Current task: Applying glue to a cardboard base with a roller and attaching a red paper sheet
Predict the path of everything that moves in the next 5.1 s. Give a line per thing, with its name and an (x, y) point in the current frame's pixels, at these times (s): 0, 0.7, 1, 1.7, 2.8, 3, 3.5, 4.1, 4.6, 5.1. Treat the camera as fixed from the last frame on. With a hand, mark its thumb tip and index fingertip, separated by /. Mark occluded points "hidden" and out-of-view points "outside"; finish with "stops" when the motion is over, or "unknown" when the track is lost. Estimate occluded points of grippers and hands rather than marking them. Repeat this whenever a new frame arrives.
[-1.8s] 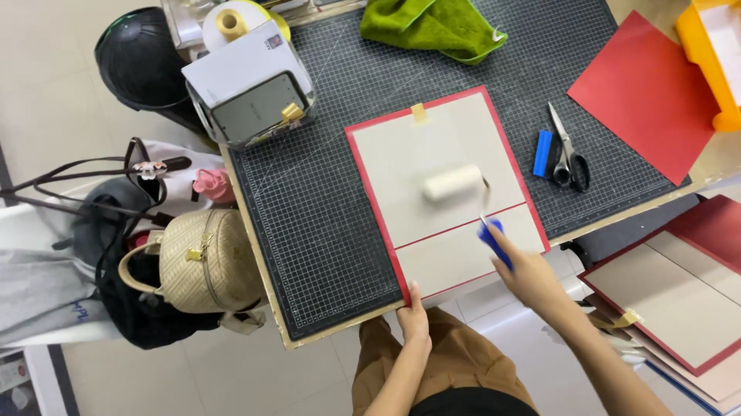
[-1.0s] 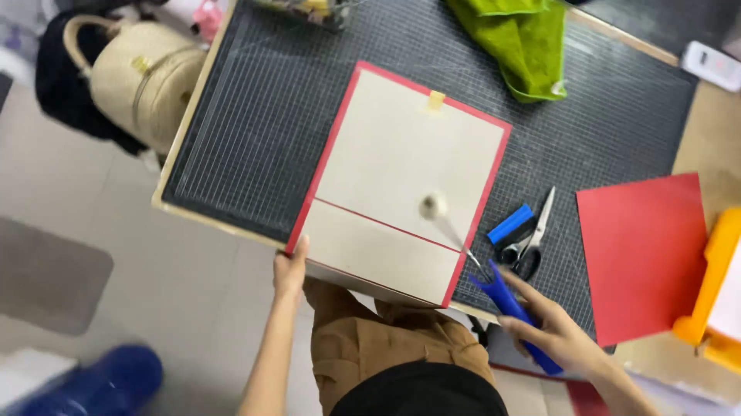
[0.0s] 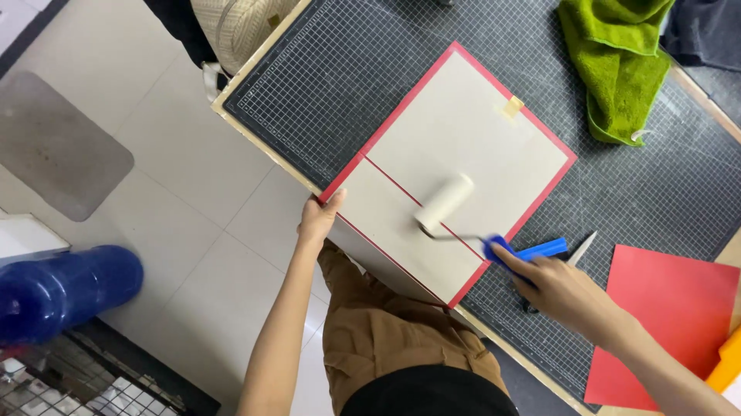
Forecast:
glue roller with blue handle: (475, 238) (429, 201) (417, 190) (514, 282) (483, 244) (432, 198) (479, 234) (456, 265) (338, 212) (341, 202)
left hand: (349, 190)/(325, 192) (348, 193)/(327, 199) (350, 191)/(331, 196) (346, 191)/(336, 193) (348, 190)/(332, 191) (347, 190)/(331, 190) (345, 190)/(327, 196) (345, 194)/(338, 200) (339, 197)/(322, 226) (340, 199)/(326, 231)
right hand: (515, 280)/(492, 247) (461, 234)/(437, 204) (451, 226)/(426, 195) (556, 322)/(531, 282) (525, 288)/(500, 252) (468, 237)/(443, 205) (523, 271)/(493, 234) (403, 301)/(421, 291) (298, 252)/(335, 230) (302, 241)/(338, 216)

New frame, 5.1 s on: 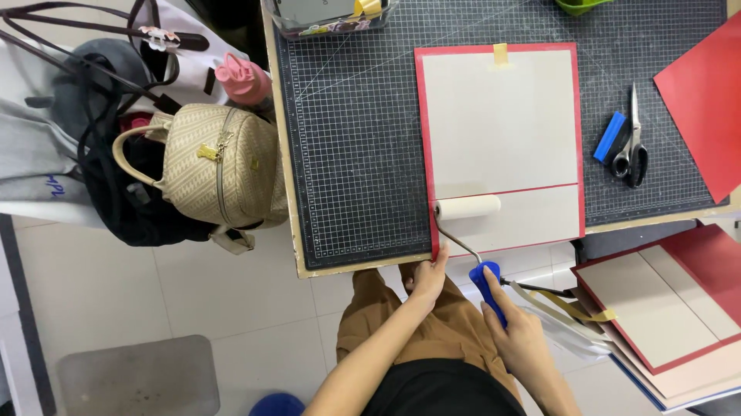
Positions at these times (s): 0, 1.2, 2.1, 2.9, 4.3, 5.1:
glue roller with blue handle: (476, 255) (470, 245) (469, 222) (458, 133) (465, 108) (678, 151)
left hand: (446, 244)/(448, 270) (445, 243)/(447, 273) (451, 241)/(442, 270) (450, 241)/(440, 269) (444, 245)/(443, 279) (433, 248)/(420, 252)
right hand: (485, 310)/(486, 267) (478, 297)/(478, 255) (472, 259)/(467, 216) (467, 182)/(463, 148) (483, 136)/(471, 103) (682, 203)/(681, 200)

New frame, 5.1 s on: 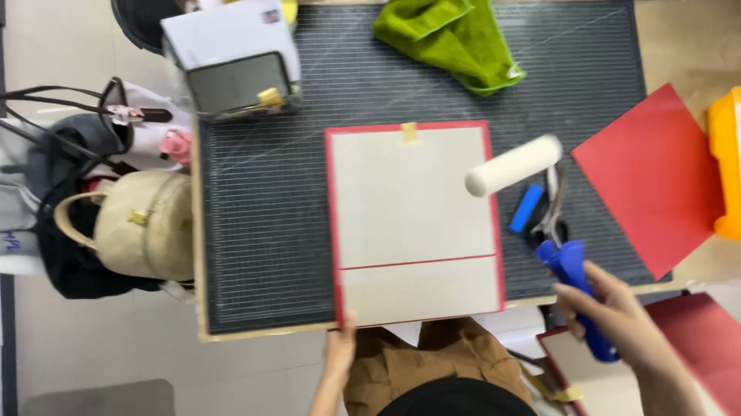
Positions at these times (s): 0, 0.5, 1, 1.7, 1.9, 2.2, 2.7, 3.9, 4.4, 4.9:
glue roller with blue handle: (553, 236) (519, 268) (498, 277) (505, 286) (508, 311) (505, 299) (509, 282) (501, 157) (510, 170) (529, 192)
right hand: (558, 290)/(560, 285) (518, 309)/(522, 270) (497, 321)/(504, 290) (507, 331)/(513, 298) (507, 349)/(514, 315) (503, 330)/(511, 297) (508, 311)/(512, 277) (492, 187)/(491, 159) (509, 201)/(506, 172) (546, 227)/(541, 182)

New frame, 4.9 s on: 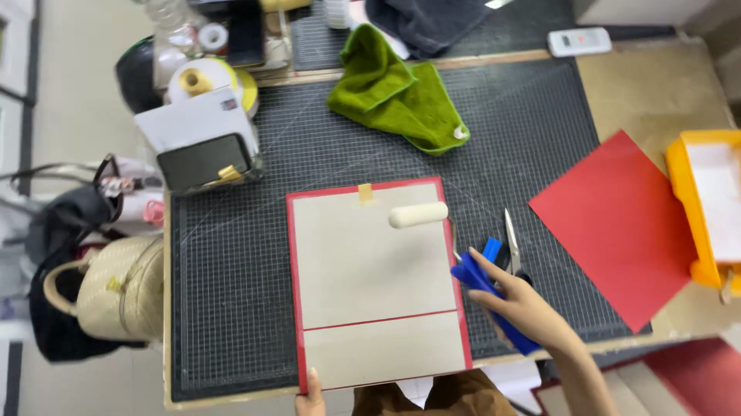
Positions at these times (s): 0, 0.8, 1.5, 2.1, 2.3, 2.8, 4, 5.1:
glue roller with blue handle: (457, 257) (421, 209) (420, 199) (473, 193) (444, 197) (459, 193) (397, 202) (332, 212)
left hand: (312, 370)/(320, 398) (305, 374)/(290, 398) stops
right hand: (472, 293)/(471, 246) (451, 212)/(424, 201) (456, 201)/(426, 190) (515, 194)/(483, 181) (478, 200)/(448, 187) (497, 197)/(466, 183) (426, 202)/(399, 193) (354, 211)/(335, 202)

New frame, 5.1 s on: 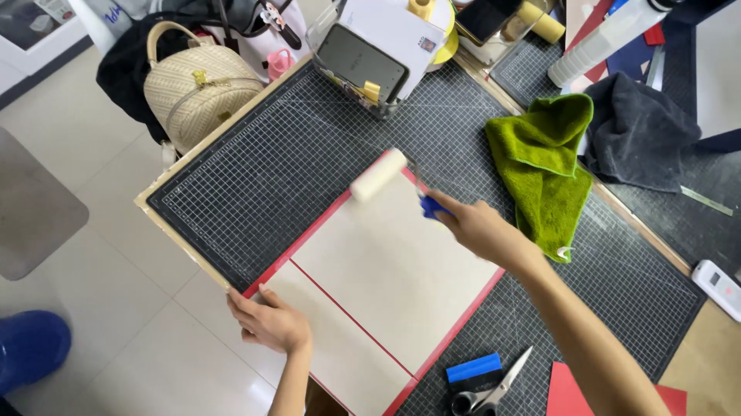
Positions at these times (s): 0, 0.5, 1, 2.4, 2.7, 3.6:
glue roller with blue handle: (419, 195) (433, 205) (430, 205) outside (430, 297) (410, 211)
left hand: (260, 289)/(231, 290) (261, 290)/(230, 291) (259, 291)/(230, 292) (270, 281)/(258, 294) (268, 283)/(257, 297) (270, 302)/(275, 307)
right hand: (438, 213)/(428, 191) (455, 222)/(439, 201) (450, 222)/(433, 199) outside (411, 324)/(425, 304) (380, 225)/(401, 211)

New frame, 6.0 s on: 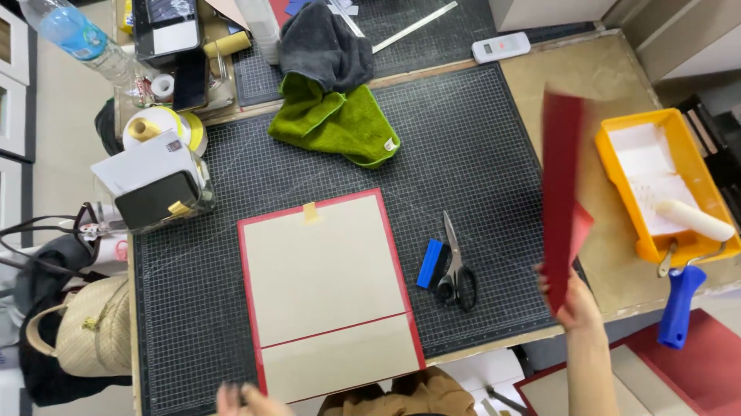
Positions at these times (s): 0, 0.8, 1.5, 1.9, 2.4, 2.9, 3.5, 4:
red paper sheet: (563, 202) (405, 300) (384, 308) (381, 305) (405, 302) (406, 305) (350, 307) (365, 332)
right hand: (553, 275)/(554, 265) (492, 327)/(485, 308) (467, 320)/(460, 304) (466, 319)/(458, 298) (491, 327)/(495, 299) (327, 400)/(323, 361) (429, 326)/(424, 303) (448, 323)/(455, 297)

